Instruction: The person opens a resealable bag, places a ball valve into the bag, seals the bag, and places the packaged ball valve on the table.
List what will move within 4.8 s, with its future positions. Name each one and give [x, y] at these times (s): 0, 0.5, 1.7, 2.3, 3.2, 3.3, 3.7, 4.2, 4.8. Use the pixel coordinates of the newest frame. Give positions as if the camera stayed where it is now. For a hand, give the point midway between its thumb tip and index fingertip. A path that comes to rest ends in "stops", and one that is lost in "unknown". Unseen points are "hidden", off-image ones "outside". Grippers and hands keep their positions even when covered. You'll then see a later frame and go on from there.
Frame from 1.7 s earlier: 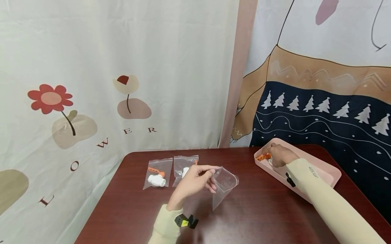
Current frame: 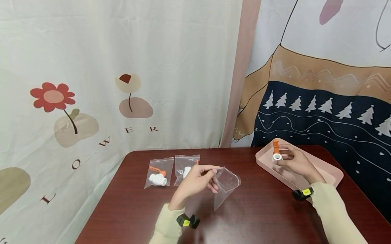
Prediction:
white ball valve with orange handle: [277, 155] [266, 156] [239, 162] [230, 170] [228, 174] [228, 174] [227, 175] [226, 177] [221, 181]
right hand: [270, 154] [263, 153] [236, 161] [226, 169] [221, 175] stops

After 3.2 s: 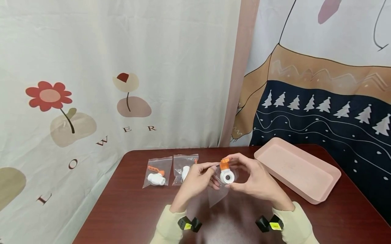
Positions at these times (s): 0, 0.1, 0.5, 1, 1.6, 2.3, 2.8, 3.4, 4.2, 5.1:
clear resealable plastic bag: [218, 188] [217, 188] [217, 185] [219, 183] [221, 180] [222, 181] [225, 183] [228, 183] [230, 185] [224, 183]
white ball valve with orange handle: [227, 174] [227, 173] [226, 175] [224, 176] [219, 181] [219, 184] [224, 188] [231, 190] [228, 191] [219, 188]
left hand: [215, 167] [215, 167] [214, 167] [214, 168] [212, 166] [209, 164] [209, 165] [216, 167] [213, 180] [210, 172]
right hand: [220, 174] [220, 175] [220, 175] [219, 176] [218, 176] [217, 184] [219, 182] [227, 182] [238, 177] [238, 175]

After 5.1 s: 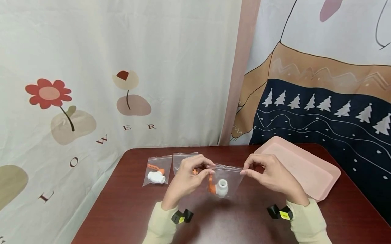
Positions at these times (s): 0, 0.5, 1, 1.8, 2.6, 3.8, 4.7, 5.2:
left hand: [210, 171] [208, 166] [209, 166] [218, 172] [219, 172] [219, 170] [213, 167] [209, 163]
right hand: [238, 174] [239, 171] [240, 170] [222, 174] [224, 175] [223, 175] [227, 173] [232, 173]

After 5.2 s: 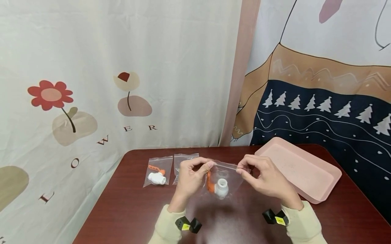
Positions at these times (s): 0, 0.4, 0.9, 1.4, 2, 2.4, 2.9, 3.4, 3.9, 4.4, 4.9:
clear resealable plastic bag: [221, 181] [222, 181] [223, 185] [227, 189] [225, 187] [222, 182] [219, 180] [218, 180] [223, 176] [231, 173] [230, 170]
white ball valve with orange handle: [219, 187] [219, 187] [221, 191] [227, 195] [225, 193] [219, 189] [215, 186] [215, 187] [223, 184] [231, 184] [230, 180]
left hand: [209, 164] [208, 163] [216, 167] [224, 170] [219, 168] [211, 164] [205, 160] [205, 161] [206, 158] [215, 163] [213, 161]
right hand: [233, 173] [237, 174] [233, 175] [223, 174] [227, 174] [231, 173] [237, 174] [233, 174] [228, 170] [234, 160] [231, 157]

